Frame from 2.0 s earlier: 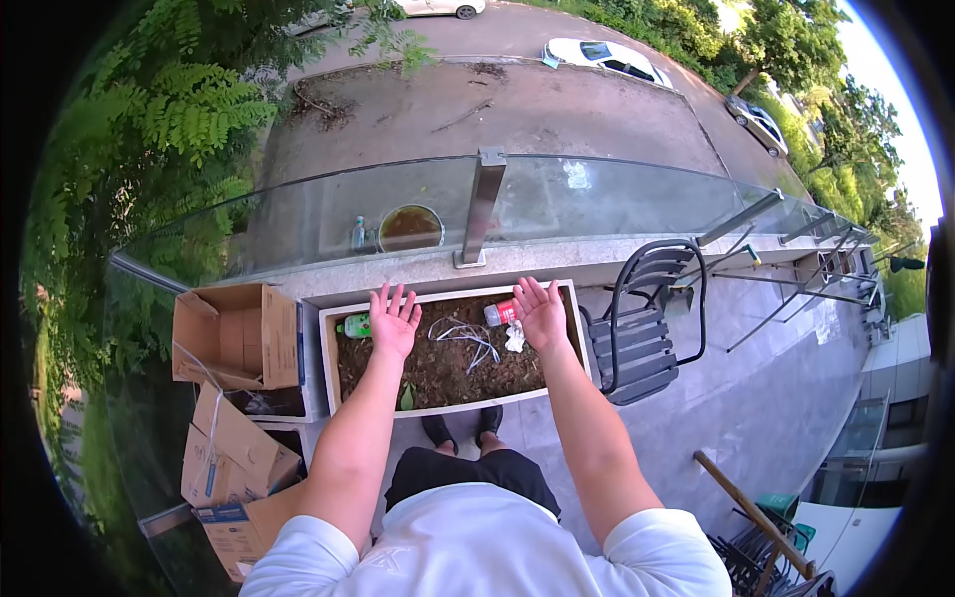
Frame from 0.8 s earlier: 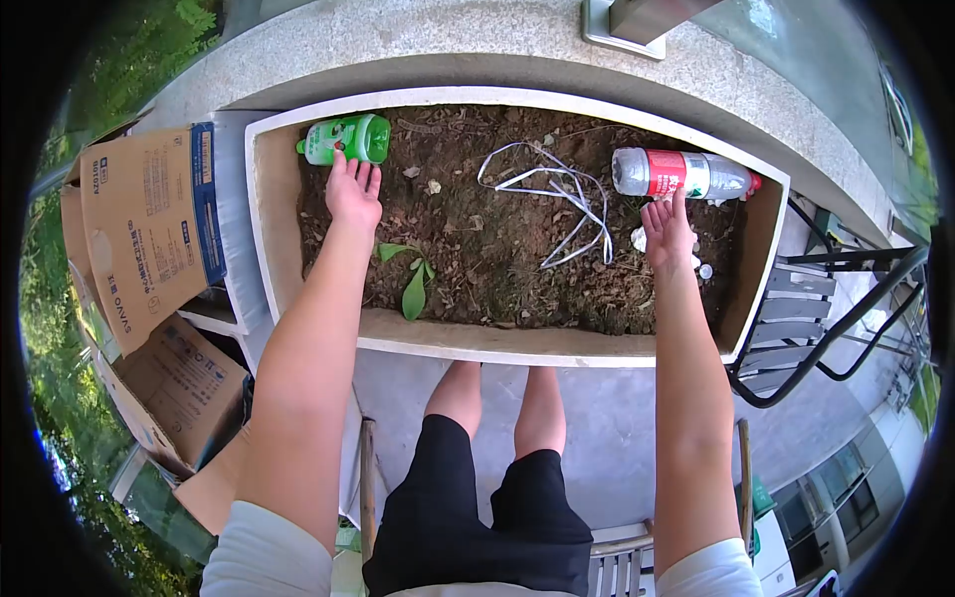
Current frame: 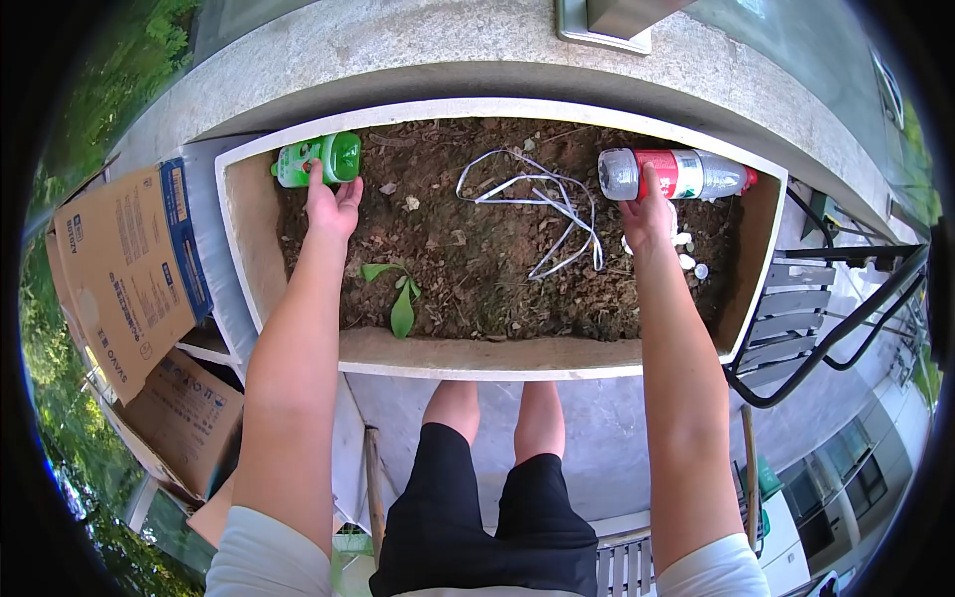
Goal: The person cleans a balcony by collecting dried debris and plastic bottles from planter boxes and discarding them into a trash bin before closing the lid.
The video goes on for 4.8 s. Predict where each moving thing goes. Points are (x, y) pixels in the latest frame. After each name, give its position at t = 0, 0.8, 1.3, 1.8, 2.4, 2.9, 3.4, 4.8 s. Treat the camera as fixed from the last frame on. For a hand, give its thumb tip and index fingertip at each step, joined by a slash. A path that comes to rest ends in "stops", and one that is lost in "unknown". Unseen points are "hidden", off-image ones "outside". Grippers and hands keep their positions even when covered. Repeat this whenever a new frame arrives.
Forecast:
green plastic bottle: (319, 160) (345, 207) (423, 224) (603, 258) (820, 470) (807, 532) (799, 544) (837, 496)
clear bottle with red label and cap: (673, 175) (671, 223) (730, 305) (839, 473) (820, 591) outside outside (812, 552)
left hand: (314, 160)/(326, 166) (348, 244)/(358, 234) (429, 300)/(429, 276) (630, 443)/(620, 345) (791, 574)/(817, 528) (784, 584)/(804, 553) (788, 576)/(802, 552) (834, 519)/(840, 503)
right hand: (650, 164)/(643, 172) (646, 230)/(635, 217) (653, 319)/(657, 289) (741, 474)/(770, 419) (787, 580)/(806, 553) outside/(759, 592) outside (804, 541)/(804, 536)

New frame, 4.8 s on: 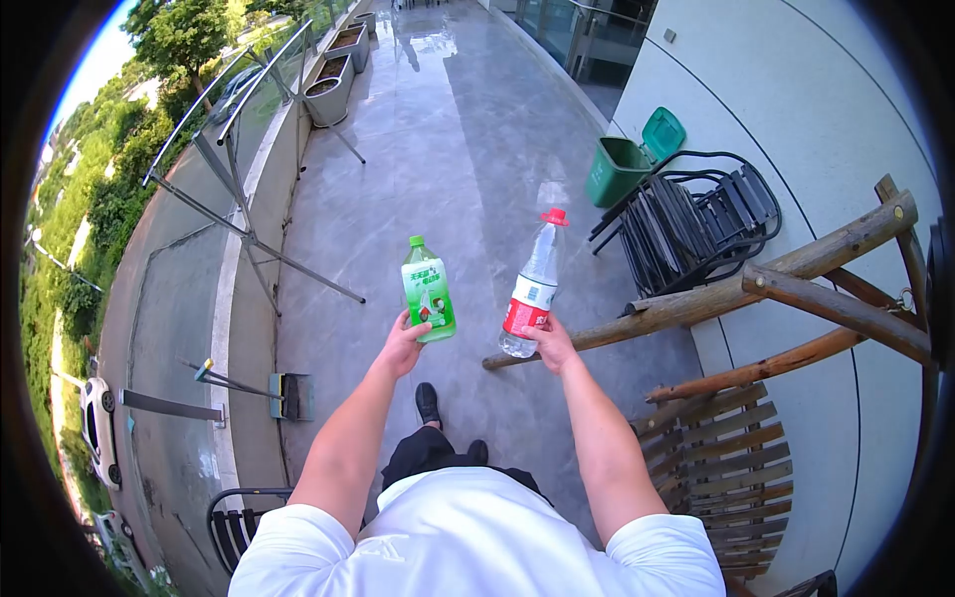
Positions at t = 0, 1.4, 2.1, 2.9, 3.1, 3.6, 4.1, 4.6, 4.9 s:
green plastic bottle: (427, 294) (501, 100) (564, 83) (615, 93) (625, 100) (624, 138) (621, 158) (618, 168) (618, 171)
clear bottle with red label and cap: (533, 290) (557, 111) (605, 99) (646, 115) (656, 121) (636, 153) (626, 173) (620, 183) (618, 187)
left hand: (429, 326)/(417, 308) (497, 108)/(491, 109) (560, 88)/(556, 89) (611, 95)/(608, 96) (623, 103)/(619, 101) (620, 142)/(621, 136) (615, 160)/(617, 155) (611, 170)/(613, 165) (612, 172)/(612, 171)
right hand: (524, 329)/(528, 310) (549, 120)/(553, 120) (596, 103)/(600, 105) (636, 112)/(643, 119) (644, 116)/(652, 123) (628, 147)/(638, 153) (619, 168)/(630, 174) (612, 177)/(622, 183) (612, 180)/(617, 186)

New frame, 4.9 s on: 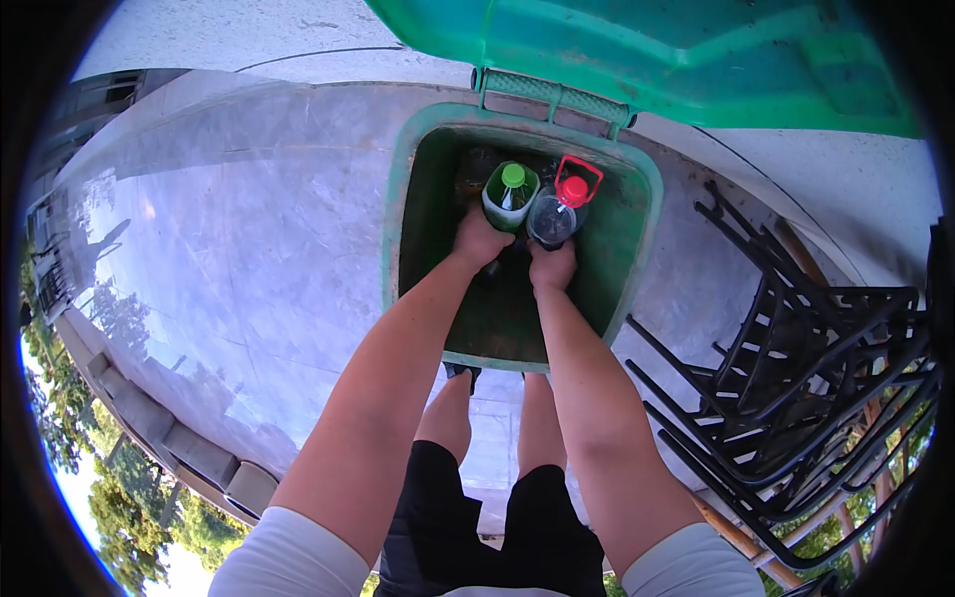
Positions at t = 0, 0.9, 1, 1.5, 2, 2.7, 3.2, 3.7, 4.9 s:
clear bottle with red label and cap: (555, 215) (534, 240) (534, 240) (534, 240) (534, 240) (534, 240) (534, 240) (534, 240) hidden
left hand: (511, 238)/(490, 203) (525, 293)/(512, 260) (533, 330)/(517, 290) unknown
right hand: (532, 240)/(557, 231) (546, 265)/(554, 255) (573, 288)/(563, 279) (747, 582)/(718, 521) unknown

